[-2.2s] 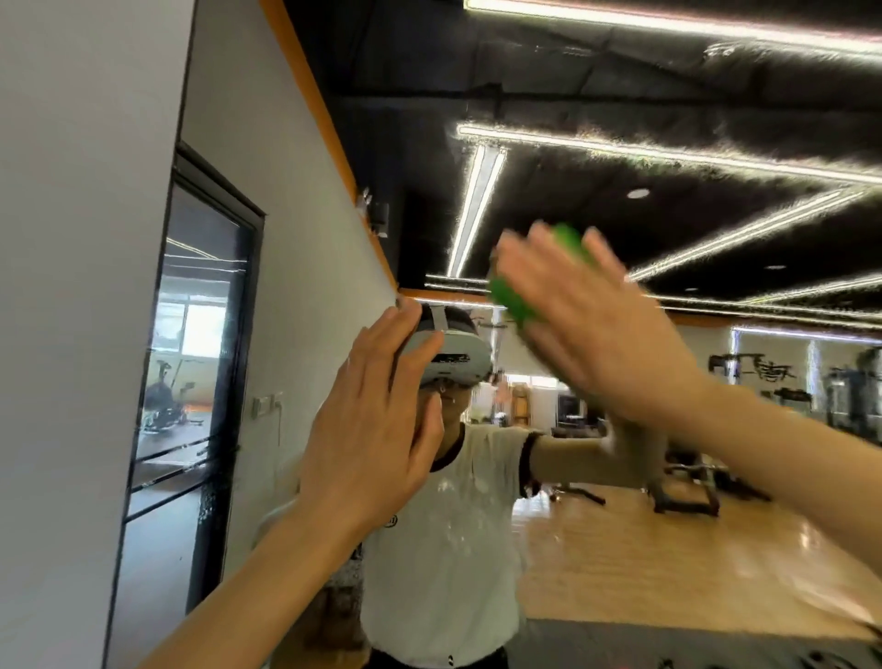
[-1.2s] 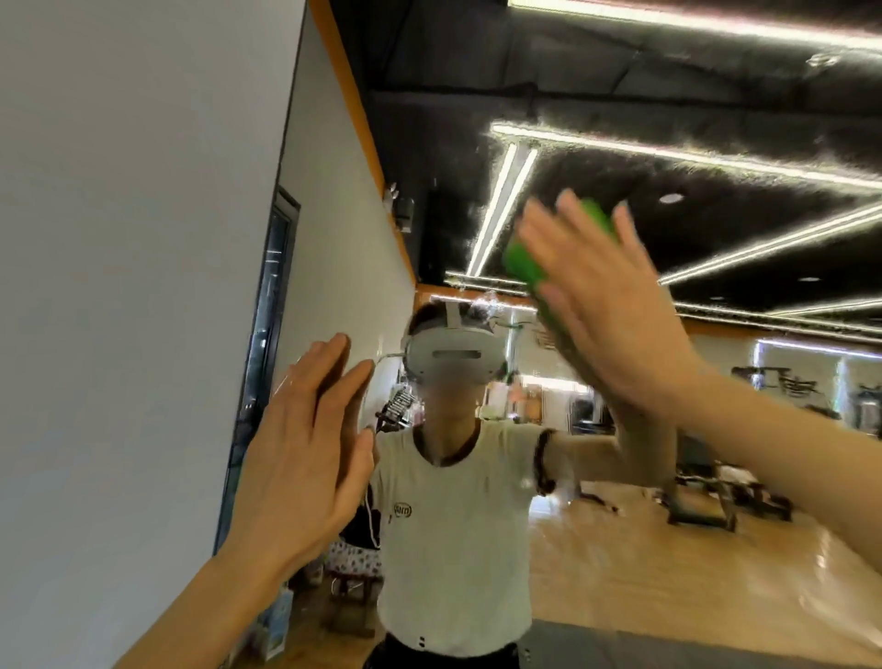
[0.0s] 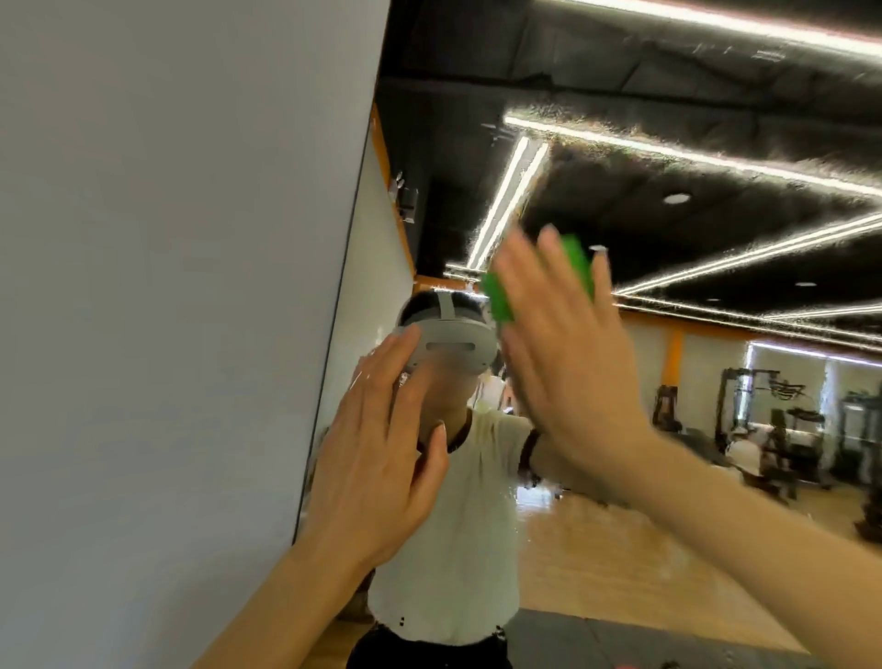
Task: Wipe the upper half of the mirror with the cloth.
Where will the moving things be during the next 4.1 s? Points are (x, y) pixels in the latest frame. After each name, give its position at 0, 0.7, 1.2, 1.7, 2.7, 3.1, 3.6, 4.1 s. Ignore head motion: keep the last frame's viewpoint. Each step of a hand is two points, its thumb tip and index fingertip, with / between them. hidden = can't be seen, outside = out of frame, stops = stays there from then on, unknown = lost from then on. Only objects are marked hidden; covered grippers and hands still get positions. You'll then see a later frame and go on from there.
green cloth: (537, 283) (466, 392) (438, 364) (392, 383) (373, 490) (524, 421) (512, 473) (570, 526)
left hand: (439, 422)/(426, 345) (398, 462)/(381, 386) (350, 506)/(340, 433) (341, 528)/(317, 455) (326, 552)/(291, 483) (329, 552)/(309, 484) (318, 552)/(308, 487) (317, 556)/(309, 489)
right hand: (512, 321)/(505, 252) (463, 426)/(422, 369) (425, 400)/(388, 343) (386, 416)/(349, 361) (362, 519)/(336, 456) (497, 436)/(527, 368) (467, 483)/(516, 425) (520, 531)/(581, 476)

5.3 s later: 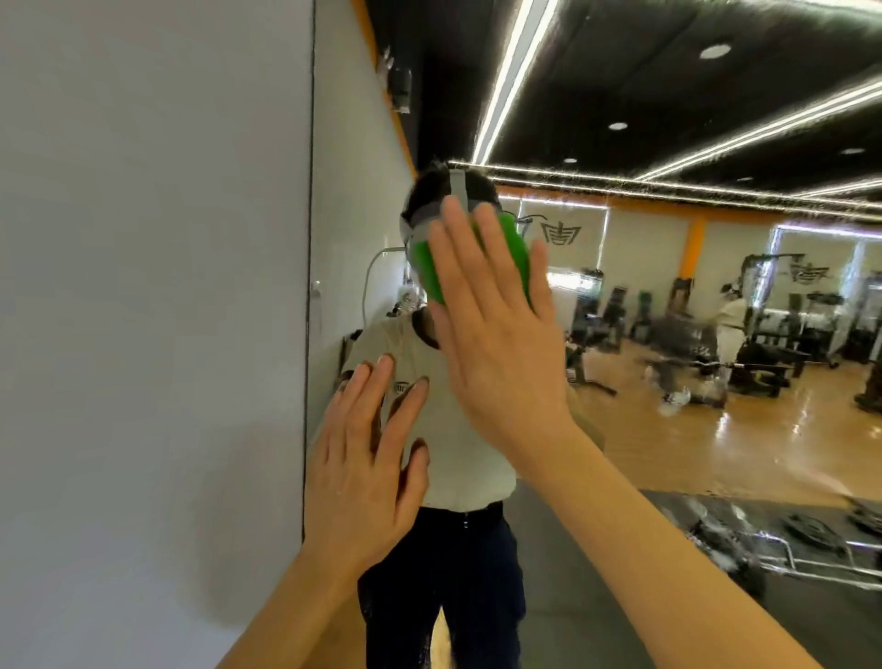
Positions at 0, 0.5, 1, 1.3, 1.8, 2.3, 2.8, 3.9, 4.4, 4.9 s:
green cloth: (471, 258) (525, 280) (638, 343) (616, 349) (582, 367) (651, 258) (604, 261) (708, 405) (749, 404) (768, 409)
left hand: (417, 433)/(406, 371) (418, 431)/(408, 370) (471, 386)/(469, 319) (513, 306)/(519, 251) (502, 315)/(509, 257) (502, 320)/(513, 263) (503, 318)/(506, 259) (519, 324)/(531, 268) (518, 326)/(527, 270) (529, 325)/(529, 269)
right hand: (449, 291)/(453, 213) (493, 311)/(513, 236) (598, 358)/(644, 295) (572, 359)/(620, 298) (540, 395)/(565, 334) (620, 291)/(620, 226) (571, 293)/(571, 229) (654, 424)/(661, 378) (696, 417)/(725, 368) (718, 427)/(738, 377)

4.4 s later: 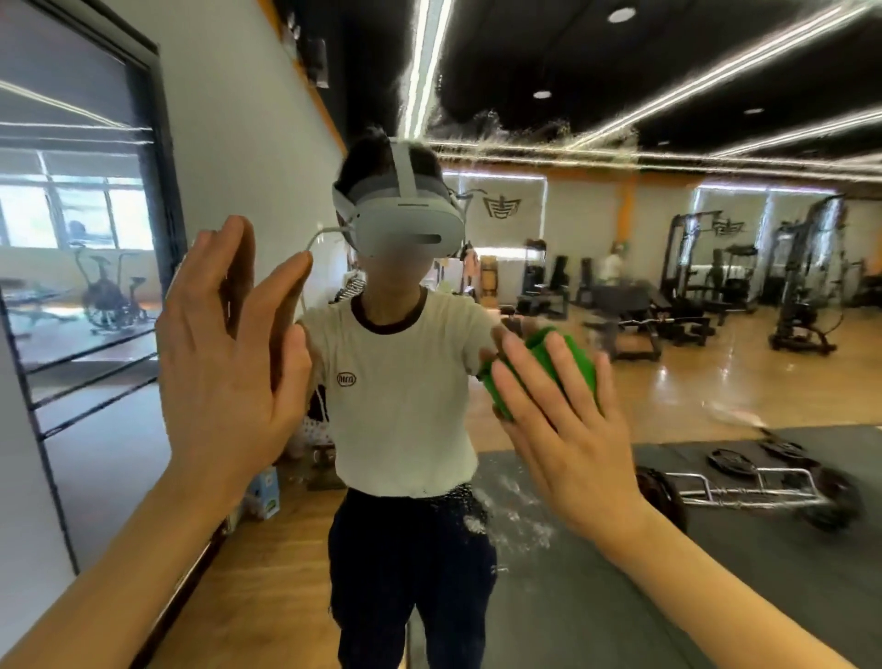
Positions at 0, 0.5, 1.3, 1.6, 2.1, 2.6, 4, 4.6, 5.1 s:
green cloth: (540, 375) (561, 378) (664, 225) (691, 269) (725, 292) (765, 272) (852, 170) (781, 270) (742, 339)
left hand: (289, 319)/(283, 256) (295, 317)/(288, 254) (437, 286)/(428, 209) (461, 311)/(460, 242) (464, 310)/(460, 243) (468, 310)/(459, 248) (547, 297)/(545, 230) (548, 296)/(545, 229) (641, 341)/(648, 277)
right hand: (506, 393)/(505, 342) (527, 400)/(524, 350) (627, 248)/(654, 173) (649, 284)/(671, 214) (677, 310)/(707, 241) (720, 286)/(752, 216) (810, 175)/(877, 113) (735, 284)/(796, 219) (690, 359)/(747, 297)

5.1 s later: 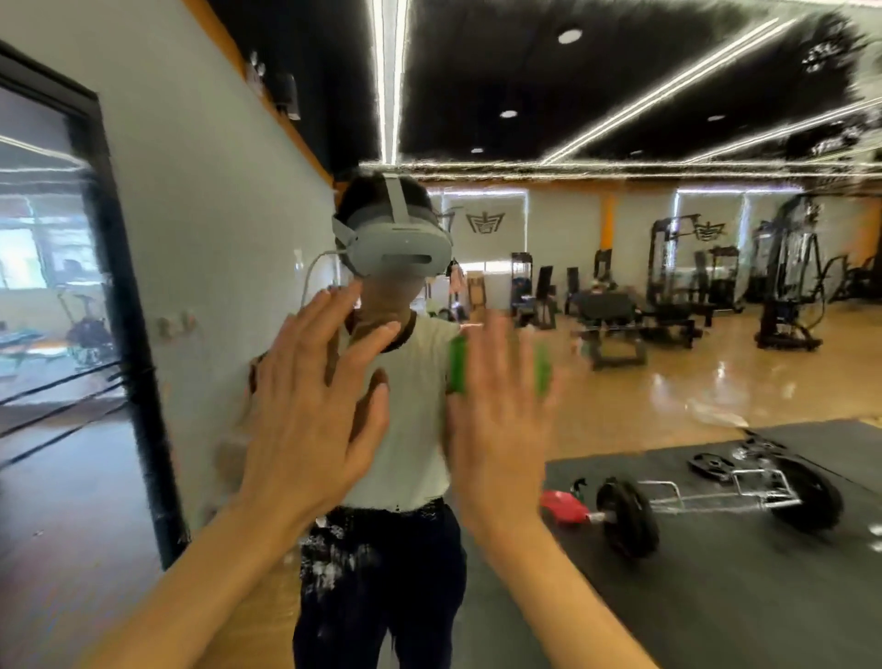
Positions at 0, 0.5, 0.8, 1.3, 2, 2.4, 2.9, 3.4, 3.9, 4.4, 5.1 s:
green cloth: (500, 364) (566, 369) (676, 370) (682, 340) (657, 389) (674, 311) (647, 334) (654, 359) (632, 352) (597, 337) (530, 560)
left hand: (380, 375)/(380, 310) (393, 378)/(395, 315) (395, 379)/(395, 315) (394, 377)/(395, 316) (397, 376)/(395, 315) (397, 375)/(394, 319) (397, 372)/(394, 320) (392, 374)/(386, 322) (389, 372)/(386, 322) (367, 477)/(367, 413) (365, 471)/(368, 413)
right hand: (464, 385)/(489, 323) (526, 383)/(573, 324) (644, 377)/(692, 326) (661, 345)/(710, 301) (626, 404)/(648, 345) (644, 325)/(674, 265) (616, 354)/(636, 293) (627, 379)/(641, 323) (603, 375)/(617, 317) (563, 360)/(576, 302) (514, 588)/(484, 557)

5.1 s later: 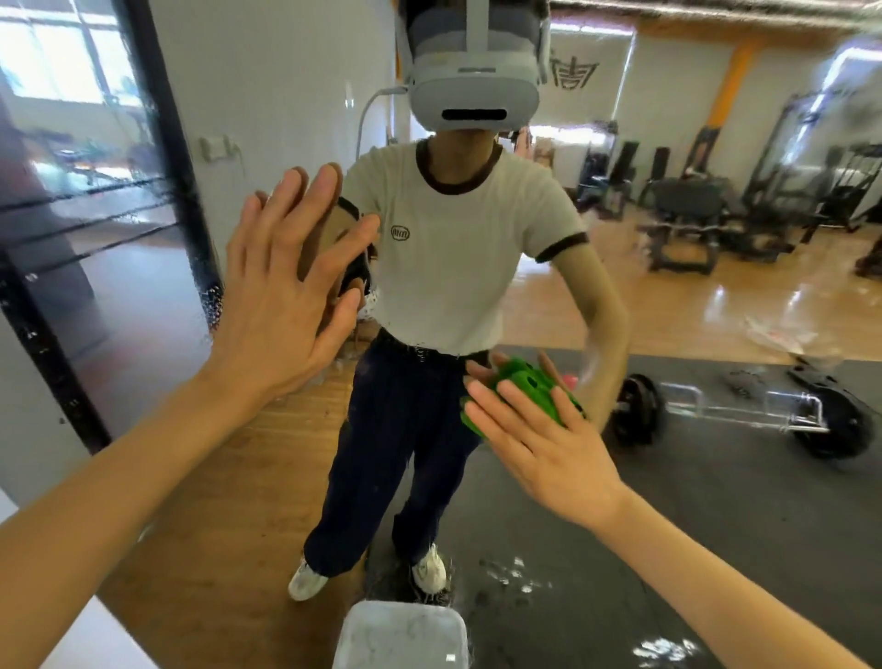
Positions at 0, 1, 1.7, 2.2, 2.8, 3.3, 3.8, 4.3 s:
green cloth: (521, 400) (435, 362) (390, 213) (369, 217) (313, 381) (308, 402) (284, 394) (239, 376)
left hand: (356, 275)/(361, 206) (253, 282)/(238, 204) (173, 295)/(142, 217) (177, 296)/(150, 224) (171, 293)/(144, 224) (172, 291)/(136, 222) (170, 294)/(138, 226) (91, 321)/(65, 257)
right hand: (500, 423)/(473, 387) (419, 387)/(385, 345) (359, 248)/(363, 160) (336, 245)/(350, 164) (298, 410)/(273, 363) (298, 432)/(261, 384) (272, 420)/(239, 376) (232, 394)/(193, 350)

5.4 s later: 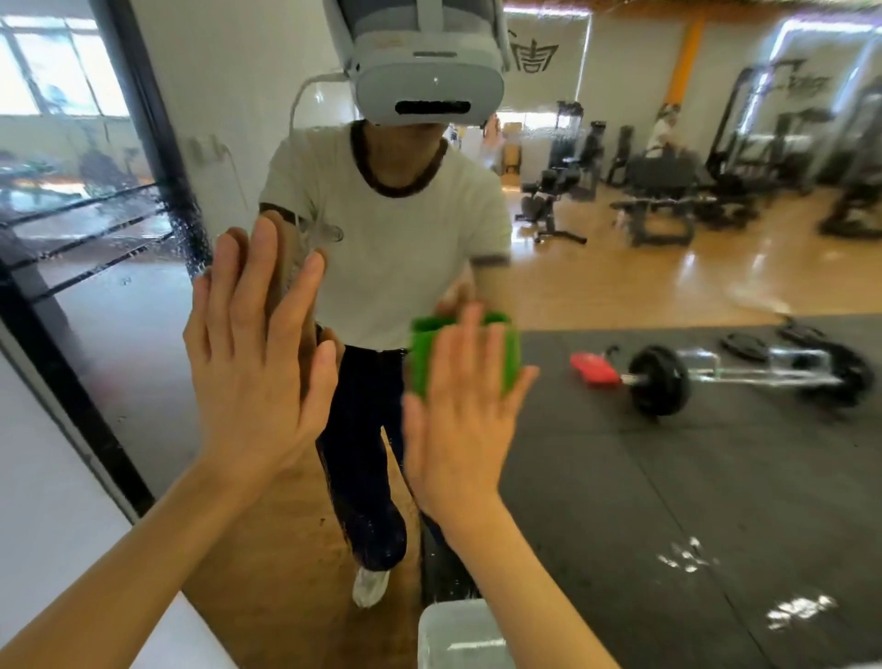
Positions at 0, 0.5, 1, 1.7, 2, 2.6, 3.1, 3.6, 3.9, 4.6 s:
green cloth: (464, 357) (404, 348) (388, 288) (577, 239) (486, 180) (437, 359) (412, 377) (396, 337) (232, 278) (160, 298)
left hand: (322, 323)/(290, 247) (326, 323)/(301, 248) (326, 326)/(301, 249) (329, 330)/(282, 238) (331, 325)/(289, 238) (193, 372)/(136, 304) (190, 380)/(132, 302) (169, 385)/(90, 307) (50, 280)/outside outside
right hand: (417, 381)/(471, 313) (370, 376)/(385, 312) (356, 320)/(358, 248) (541, 244)/(598, 171) (461, 215)/(477, 114) (406, 373)/(415, 307) (398, 389)/(405, 329) (375, 349)/(398, 277) (253, 316)/(186, 231) (145, 323)/(122, 236)

